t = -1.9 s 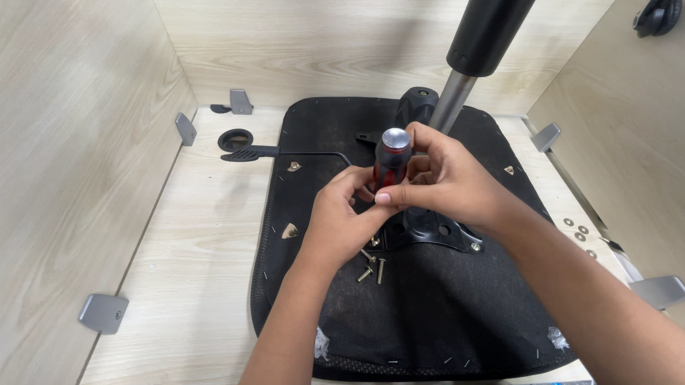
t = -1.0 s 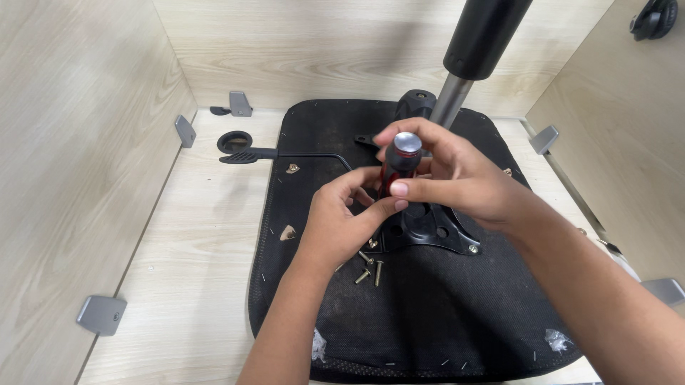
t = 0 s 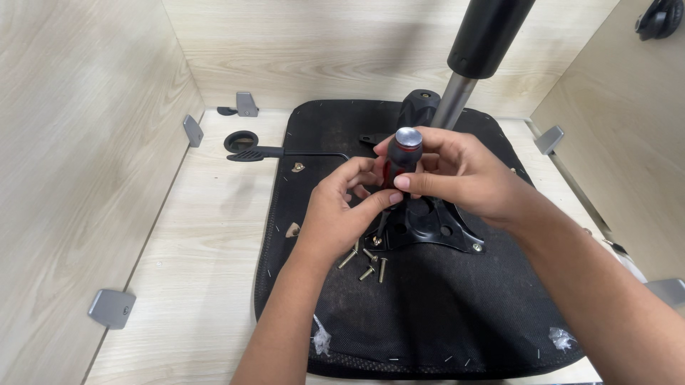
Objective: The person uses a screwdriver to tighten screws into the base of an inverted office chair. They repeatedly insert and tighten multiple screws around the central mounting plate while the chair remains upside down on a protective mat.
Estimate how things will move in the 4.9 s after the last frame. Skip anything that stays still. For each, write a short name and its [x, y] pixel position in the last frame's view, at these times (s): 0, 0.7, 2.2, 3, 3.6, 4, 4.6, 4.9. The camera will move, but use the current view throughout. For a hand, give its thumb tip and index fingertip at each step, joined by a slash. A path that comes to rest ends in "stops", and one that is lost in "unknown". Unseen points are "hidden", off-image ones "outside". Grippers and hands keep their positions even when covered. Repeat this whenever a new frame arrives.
right hand: [398, 180]/[380, 154] [403, 191]/[378, 141] [397, 182]/[390, 150] [395, 183]/[387, 156] [403, 185]/[381, 152] [388, 198]/[383, 154] [388, 193]/[391, 159] [397, 184]/[383, 155]

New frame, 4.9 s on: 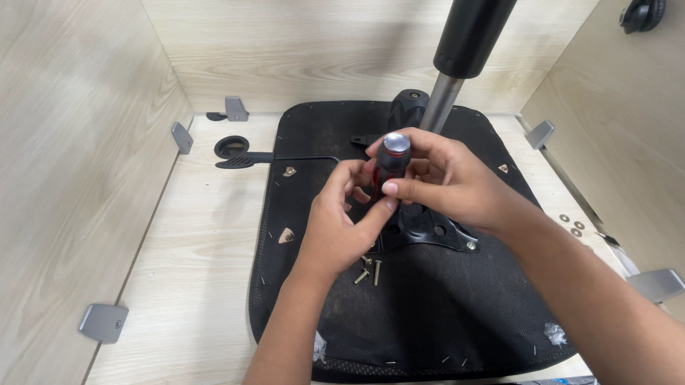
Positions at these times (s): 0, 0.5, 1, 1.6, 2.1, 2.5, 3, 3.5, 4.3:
right hand: [387, 187]/[372, 157] [393, 185]/[373, 140] [378, 188]/[372, 145] [371, 198]/[372, 169] [387, 188]/[364, 155] [378, 195]/[389, 163] [380, 192]/[378, 164] [390, 186]/[364, 148] [379, 191]/[372, 163]

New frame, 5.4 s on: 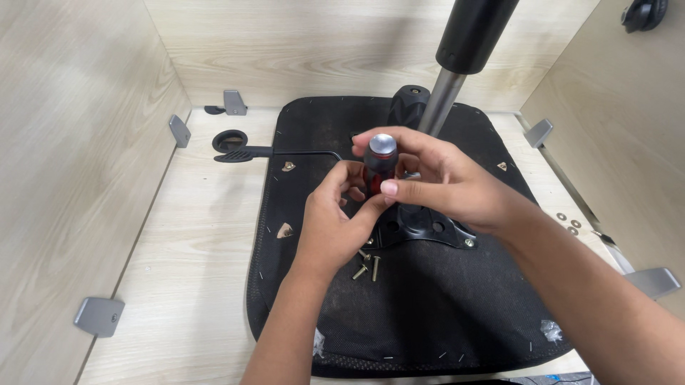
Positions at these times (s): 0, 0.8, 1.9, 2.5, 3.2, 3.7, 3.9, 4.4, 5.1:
left hand: [396, 194]/[377, 178] [397, 196]/[377, 176] [400, 207]/[385, 187] [392, 199]/[383, 179] [391, 200]/[382, 185] [395, 204]/[377, 184] [394, 202]/[384, 185] [399, 207]/[380, 177] [397, 207]/[383, 188]
right hand: [383, 188]/[360, 148] [381, 189]/[360, 158] [375, 202]/[369, 162] [369, 195]/[385, 162] [368, 196]/[372, 160] [368, 199]/[387, 167] [368, 196]/[384, 164] [379, 197]/[391, 168] [379, 191]/[383, 163]

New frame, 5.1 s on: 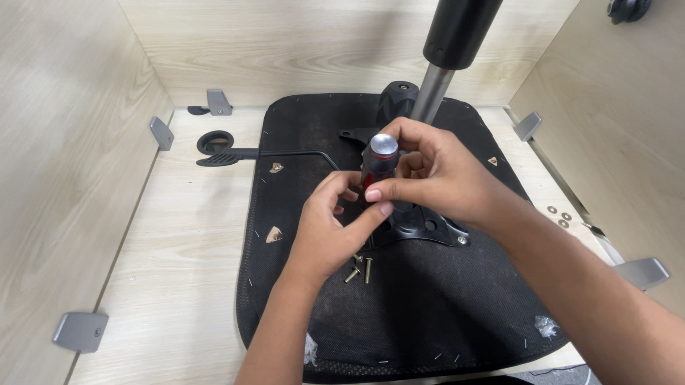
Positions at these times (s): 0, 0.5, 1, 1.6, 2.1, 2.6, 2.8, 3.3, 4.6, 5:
red and black screwdriver: [378, 171] [375, 171] [374, 171] [375, 168] [381, 168] [388, 160] [383, 162] [382, 166] stops
left hand: [388, 207]/[373, 187] [389, 200]/[379, 189] [385, 199]/[376, 191] [382, 224]/[365, 184] [358, 243]/[356, 240] [353, 237]/[353, 235] [355, 236]/[354, 230] [363, 246]/[356, 240] [386, 193]/[370, 182] [394, 196]/[373, 182]
right hand: [370, 192]/[373, 162] [379, 185]/[359, 144] [357, 192]/[380, 160] [370, 187]/[361, 158] [362, 192]/[388, 159] [386, 159]/[386, 118] [381, 164]/[379, 124] [372, 176]/[384, 134] [371, 173]/[360, 138] [362, 182]/[378, 144]

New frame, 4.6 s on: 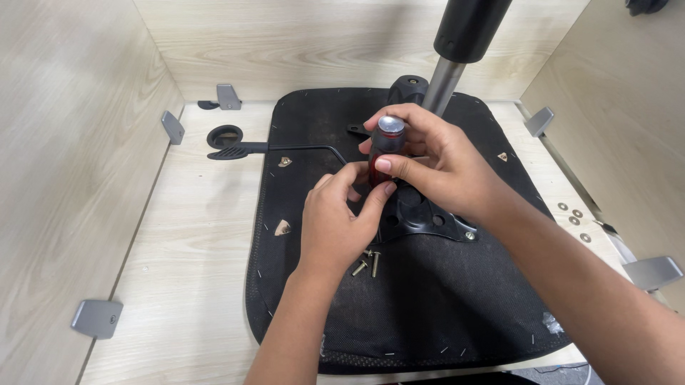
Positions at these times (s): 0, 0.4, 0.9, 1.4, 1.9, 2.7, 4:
left hand: [395, 185]/[379, 174] [403, 188]/[382, 173] [399, 193]/[383, 182] [393, 194]/[375, 176] [396, 186]/[373, 175] [396, 192]/[378, 171] [381, 194]/[371, 172]
right hand: [380, 164]/[369, 129] [371, 174]/[387, 135] [370, 170]/[396, 134] [384, 170]/[359, 130] [379, 173]/[371, 138] [389, 171]/[370, 123] [375, 177]/[384, 140]

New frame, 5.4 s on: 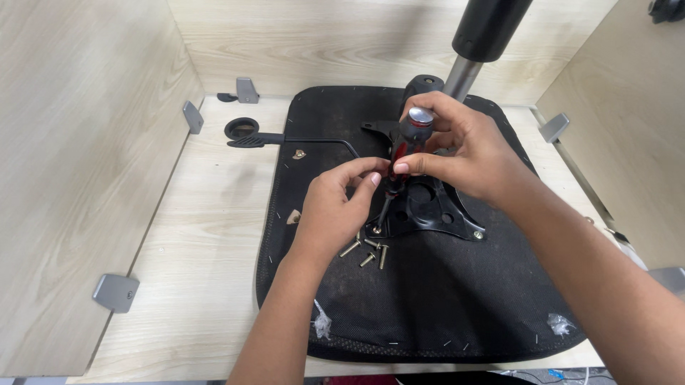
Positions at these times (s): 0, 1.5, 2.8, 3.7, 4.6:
red and black screwdriver: [406, 152] [420, 160] [442, 187] [584, 160] [576, 157]
small metal screw: hidden hidden [354, 243] [464, 162] [534, 157]
left hand: [378, 179]/[387, 166] [367, 204]/[370, 195] [357, 237]/[353, 231] [474, 162]/[471, 153] [531, 152]/[511, 136]
right hand: [398, 168]/[402, 121] [404, 172]/[423, 139] [491, 162]/[478, 185] [559, 129]/[569, 119] [538, 161]/[536, 145]

